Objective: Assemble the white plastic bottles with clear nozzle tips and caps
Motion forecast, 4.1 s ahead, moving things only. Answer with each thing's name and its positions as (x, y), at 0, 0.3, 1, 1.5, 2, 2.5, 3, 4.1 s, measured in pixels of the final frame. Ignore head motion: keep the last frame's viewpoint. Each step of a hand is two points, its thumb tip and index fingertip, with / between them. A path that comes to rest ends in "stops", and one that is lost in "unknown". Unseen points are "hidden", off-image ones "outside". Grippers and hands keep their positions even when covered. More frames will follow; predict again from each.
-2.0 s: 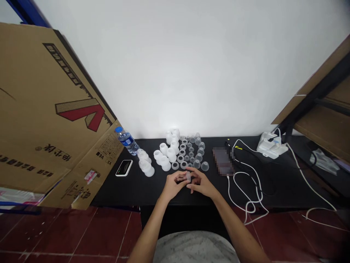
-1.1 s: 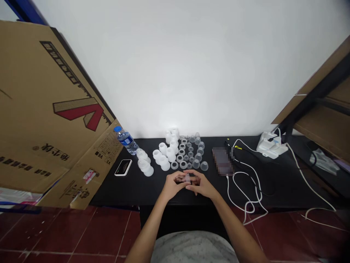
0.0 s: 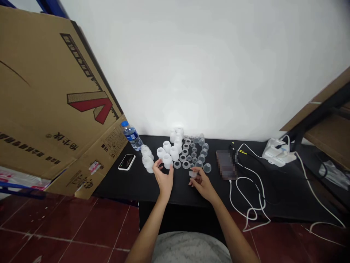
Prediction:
white plastic bottle: (167, 161) (168, 161) (178, 169) (180, 171) (178, 172) (176, 172) stops
left hand: (171, 164)/(161, 159) (172, 164)/(162, 159) (180, 173)/(179, 167) (178, 173)/(174, 164) (176, 170)/(173, 162) (173, 169)/(171, 162) (175, 169)/(172, 165) (176, 170)/(172, 167)
right hand: (191, 178)/(191, 170) (191, 180)/(191, 168) (195, 185)/(191, 172) (192, 177)/(192, 172) (188, 180)/(193, 177) (190, 178)/(191, 176) stops

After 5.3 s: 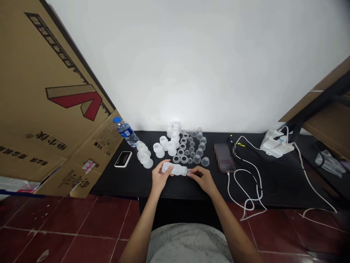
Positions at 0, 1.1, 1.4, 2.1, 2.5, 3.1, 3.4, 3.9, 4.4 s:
left hand: (172, 165)/(170, 161) (171, 165)/(169, 162) (172, 165)/(169, 161) (170, 165)/(168, 161) (170, 165)/(168, 159) (173, 167)/(171, 161) (175, 168)/(172, 162) (177, 171)/(173, 165) (179, 174)/(174, 167)
right hand: (188, 174)/(189, 173) (187, 176)/(188, 176) (187, 175)/(189, 176) (187, 175)/(188, 176) (188, 173)/(188, 176) (192, 169)/(191, 179) (192, 168)/(195, 182) (194, 167)/(197, 181) (194, 168)/(197, 180)

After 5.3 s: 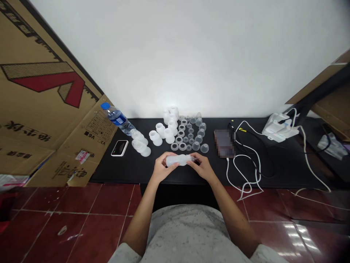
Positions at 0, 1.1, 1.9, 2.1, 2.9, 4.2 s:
clear nozzle cap with collar: (189, 159) (173, 154) (148, 152) stops
white plastic bottle: (177, 161) (174, 161) (152, 156) stops
white plastic bottle: (170, 136) (170, 136) (170, 136) (170, 136) (168, 138) (170, 152)
left hand: (179, 163)/(177, 156) (176, 162)/(173, 156) (158, 160)/(148, 157) (156, 166)/(148, 165) (170, 142)/(172, 140) (173, 157)/(165, 147)
right hand: (187, 161)/(187, 158) (191, 159)/(187, 153) (190, 157)/(184, 147) (191, 157)/(185, 145) (192, 156)/(189, 151) (191, 156)/(189, 152)

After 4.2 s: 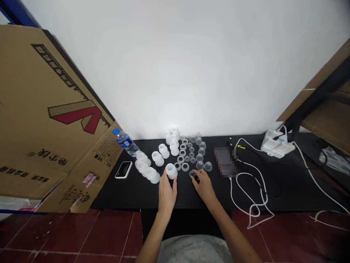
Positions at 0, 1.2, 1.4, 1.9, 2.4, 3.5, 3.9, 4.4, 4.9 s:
white plastic bottle: (172, 172) (163, 169) stops
clear collar ring: (185, 167) (187, 171) (185, 171) (188, 174) (187, 174) (188, 178) (191, 181) (190, 178) (191, 176)
clear nozzle tip: (192, 174) (196, 172) (196, 172) (191, 174) (189, 175) (190, 178) (192, 181) (191, 178) (192, 176)
left hand: (175, 177)/(167, 167) (187, 176)/(189, 172) (187, 174)/(186, 175) (190, 178)/(184, 167) (191, 179)/(186, 174) (191, 183)/(188, 176) (193, 186)/(192, 179) (190, 184)/(190, 176) (189, 181)/(189, 175)
right hand: (193, 176)/(191, 171) (196, 174)/(195, 168) (196, 175)/(195, 169) (193, 179)/(191, 168) (190, 187)/(189, 168) (189, 195)/(187, 171) (190, 190)/(188, 176) (190, 183)/(189, 173) (192, 182)/(190, 172)

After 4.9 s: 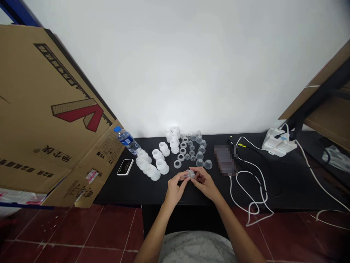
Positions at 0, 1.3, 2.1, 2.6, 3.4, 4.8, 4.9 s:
white plastic bottle: (162, 167) (164, 167) (180, 172) (179, 174) (175, 171) stops
left hand: (188, 178)/(189, 173) (163, 168)/(164, 160) (182, 174)/(177, 162) (179, 176)/(179, 168) (175, 174)/(173, 167) (171, 170)/(169, 163) (171, 170)/(169, 163)

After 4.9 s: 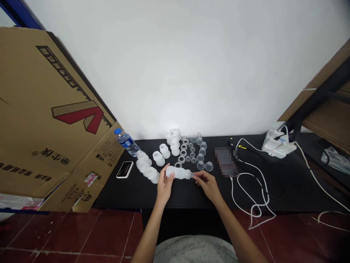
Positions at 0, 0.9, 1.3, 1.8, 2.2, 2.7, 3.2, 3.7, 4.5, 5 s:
white plastic bottle: (176, 172) (176, 175) (177, 176) (178, 176) (178, 176) (180, 176) (179, 177) (179, 177) (179, 180) (178, 181)
left hand: (172, 173)/(169, 165) (173, 173)/(170, 168) (175, 174)/(172, 169) (175, 174)/(172, 169) (175, 174)/(172, 169) (178, 177)/(174, 169) (177, 176)/(173, 169) (178, 176)/(174, 170) (179, 177)/(178, 173) (180, 179)/(177, 177)
right hand: (194, 176)/(193, 176) (195, 176)/(194, 181) (196, 174)/(199, 188) (196, 175)/(198, 185) (196, 175)/(197, 185) (197, 174)/(200, 187) (196, 176)/(198, 186) (190, 184)/(191, 175) (190, 185)/(190, 175) (189, 186)/(188, 176)

